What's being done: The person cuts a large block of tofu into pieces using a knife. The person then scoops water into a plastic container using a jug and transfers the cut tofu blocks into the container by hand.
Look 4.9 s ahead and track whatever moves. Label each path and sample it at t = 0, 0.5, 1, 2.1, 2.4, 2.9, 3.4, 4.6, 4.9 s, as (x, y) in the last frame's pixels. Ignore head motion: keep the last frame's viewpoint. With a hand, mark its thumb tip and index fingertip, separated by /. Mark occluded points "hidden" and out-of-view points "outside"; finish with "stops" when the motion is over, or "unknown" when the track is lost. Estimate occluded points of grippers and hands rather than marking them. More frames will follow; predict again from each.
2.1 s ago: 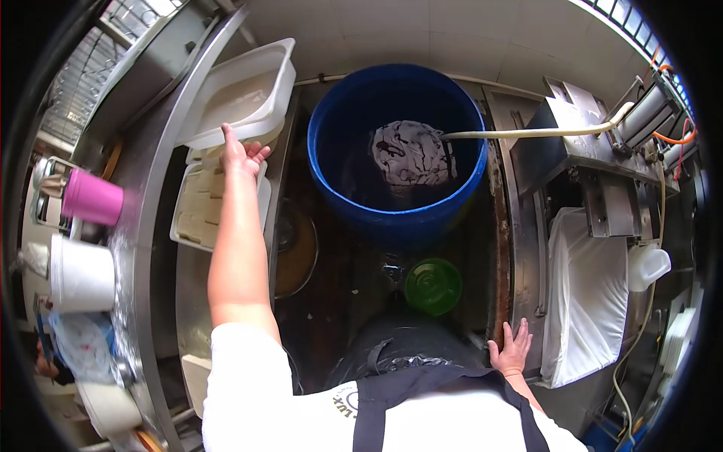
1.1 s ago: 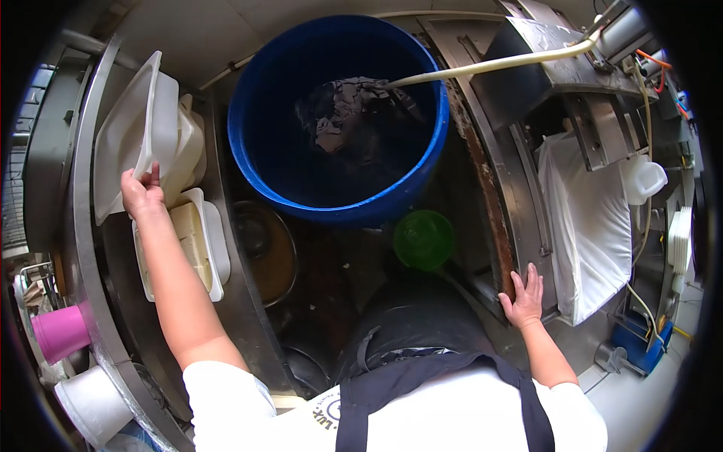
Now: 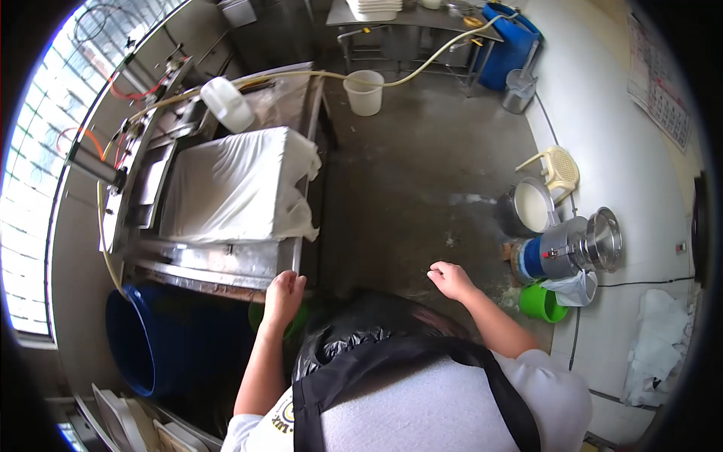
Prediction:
long knife with yellow handle: hidden (243, 83) (243, 83) (247, 78) (257, 54) (275, 97) (253, 131) stops
white plastic jug: (227, 104) (227, 104) (227, 104) (227, 104) (227, 104) (227, 104) (227, 104) (275, 66) (280, 57)
left hand: (303, 279)/(296, 277) (329, 165)/(312, 145) (317, 138)/(298, 135) (333, 102)/(328, 115) (324, 97)/(323, 110) (286, 77)/(284, 86) (335, 127)/(336, 132) (345, 151)/(346, 156) (338, 142)/(340, 145)
right hand: (428, 276)/(431, 270) (432, 201)/(434, 198) (389, 103)/(391, 103) (267, 76)/(259, 72) (278, 52)/(269, 50) (310, 70)/(288, 70) (263, 113)/(247, 109) (255, 44)/(243, 44) (264, 40)/(252, 41)

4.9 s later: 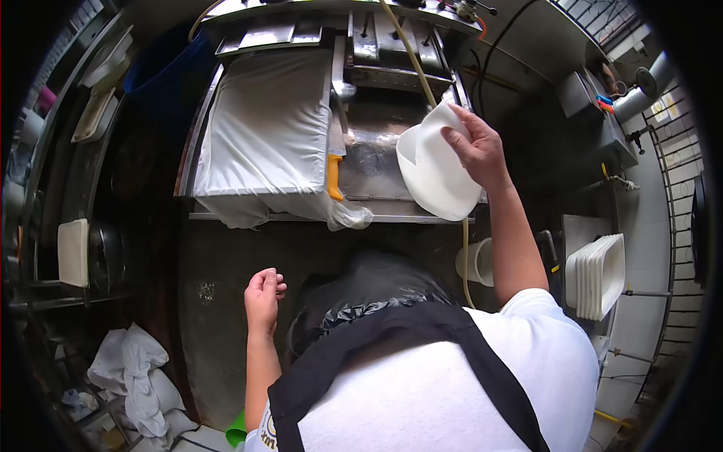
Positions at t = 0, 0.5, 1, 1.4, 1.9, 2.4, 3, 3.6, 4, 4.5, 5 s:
long knife with yellow handle: (336, 145) (336, 145) (336, 145) (336, 145) (335, 139) (352, 144) (220, 271) (229, 278) (256, 307) (249, 348) (229, 367)
white plastic jug: (441, 164) (436, 165) (415, 184) (414, 150) (411, 121) (411, 121) (411, 121) (411, 121) (411, 121) (411, 121) hidden
left hand: (271, 271)/(277, 271) (288, 266)/(292, 266) (362, 179)/(364, 179) (349, 194)/(350, 189) (299, 250)/(301, 249) (260, 280)/(262, 279) (220, 258)/(228, 258) (192, 294)/(202, 272) (229, 329)/(230, 313) (246, 344)/(253, 338) (256, 427)/(258, 425)
right hand: (446, 130)/(448, 107) (441, 142)/(436, 112) (384, 169)/(373, 150) (436, 128)/(444, 111) (332, 172)/(336, 152) (360, 200)/(366, 164) (286, 275)/(262, 257) (301, 278)/(277, 262) (320, 279)/(292, 270) (292, 317)/(264, 320) (242, 342)/(224, 345)

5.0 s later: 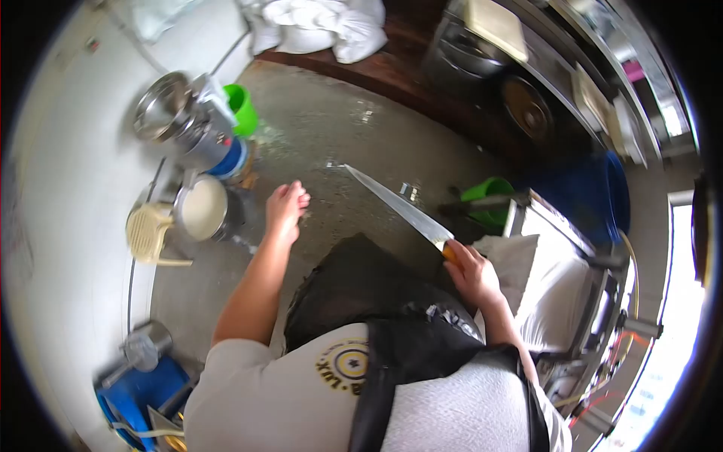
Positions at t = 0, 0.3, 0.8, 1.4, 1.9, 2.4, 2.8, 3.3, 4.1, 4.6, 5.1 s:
long knife with yellow handle: (409, 214) (415, 167) (456, 113) (525, 98) (549, 99) (553, 56) (558, 47) (539, 36) (499, 1) stops
left hand: (299, 185)/(299, 188) (346, 175)/(345, 183) (439, 123)/(431, 134) (403, 62)/(400, 66) (449, 44)/(447, 48) (469, 28)/(470, 30) (472, 29)/(473, 31) (473, 5)/(467, 5) outside stops
right hand: (450, 265)/(453, 241) (441, 226)/(446, 202) (461, 172)/(465, 152) (523, 142)/(527, 132) (535, 115)/(536, 120) (547, 74)/(545, 78) (552, 63)/(550, 66) (538, 50)/(541, 52) (499, 1)/(497, 1) stops

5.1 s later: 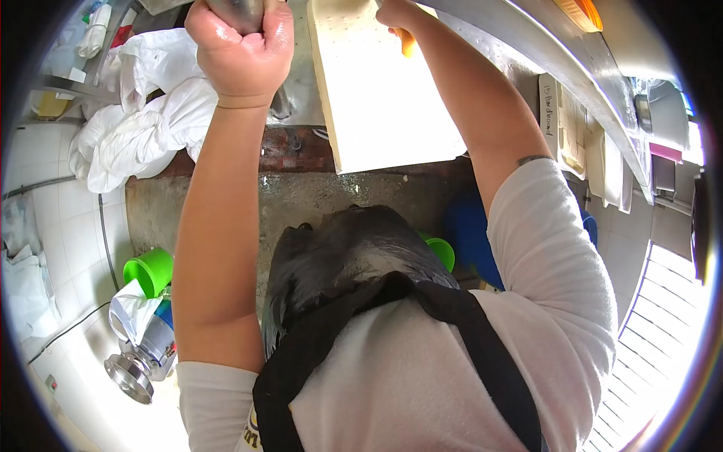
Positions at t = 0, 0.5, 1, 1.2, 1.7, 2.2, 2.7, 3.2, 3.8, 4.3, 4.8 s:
long knife with yellow handle: (385, 11) (390, 19) (403, 57) (409, 82) (428, 178) (445, 270) (442, 61) (427, 28) (435, 49) (450, 99) (464, 224)
left hand: (269, 3)/outside outside outside outside outside outside/(226, 0) outside/(225, 3) outside/(224, 7) outside/(221, 8) outside/(223, 7) outside/(229, 8)
right hand: (385, 16)/(383, 12) (395, 31)/(393, 29) (412, 76)/(409, 78) (420, 107)/(413, 92) (433, 215)/(433, 180) (456, 311)/(459, 283) (447, 78)/(448, 49) (427, 32)/(423, 13) (438, 62)/(438, 58) (461, 120)/(446, 93) (467, 260)/(472, 229)

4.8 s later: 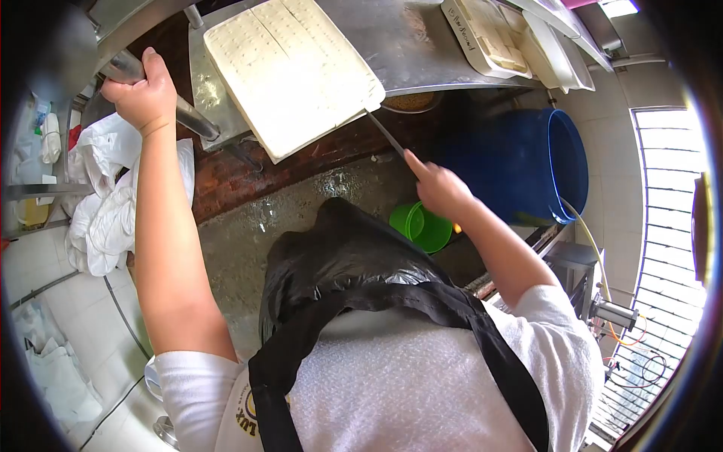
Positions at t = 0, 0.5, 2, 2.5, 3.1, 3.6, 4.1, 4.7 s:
long knife with yellow handle: (402, 153) (355, 111) (256, 67) (303, 145) (429, 177) (351, 15) (312, 16) hidden
large tofu slab: (294, 72) (294, 72) (294, 72) (294, 72) (294, 72) (296, 72) (300, 75) (313, 81)
left hand: (157, 46)/(124, 73) (156, 47)/(125, 70) (160, 50)/(125, 71) (163, 50)/(127, 71) (244, 159)/(244, 164) (270, 154)/(273, 153) (299, 158)/(305, 158) (404, 117)/(408, 122)
right hand: (424, 186)/(413, 154) (374, 147)/(368, 108) (272, 81)/(265, 76) (326, 177)/(314, 148) (420, 212)/(428, 206) (346, 28)/(351, 27) (297, 16)/(302, 13) (314, 4)/outside

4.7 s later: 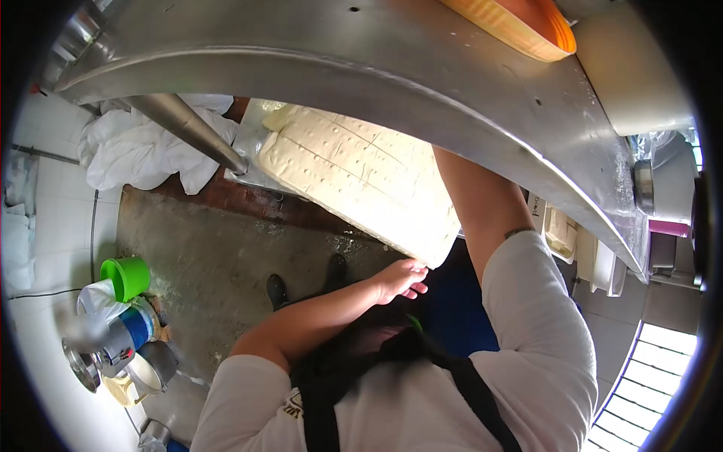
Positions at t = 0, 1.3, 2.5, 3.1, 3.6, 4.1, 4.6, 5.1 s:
long knife with yellow handle: hidden (493, 237) (376, 210) (418, 131) (417, 129) (408, 179) (378, 293) (379, 263)
large tofu slab: (367, 175) (397, 162) (388, 159) stops
left hand: (428, 270)/(430, 271) (316, 121)/(309, 143) (185, 66)/(147, 53) (188, 68)/(153, 67) (190, 71)/(155, 69) (194, 71)/(156, 64) (191, 74)/(155, 65) (195, 73)/(160, 67)
right hand: (420, 88)/(427, 83) (472, 231)/(474, 236) (382, 245)/(390, 202) (418, 156)/(425, 124) (415, 147)/(415, 135) (407, 216)/(408, 193) (369, 337)/(385, 304) (368, 300)/(395, 264)

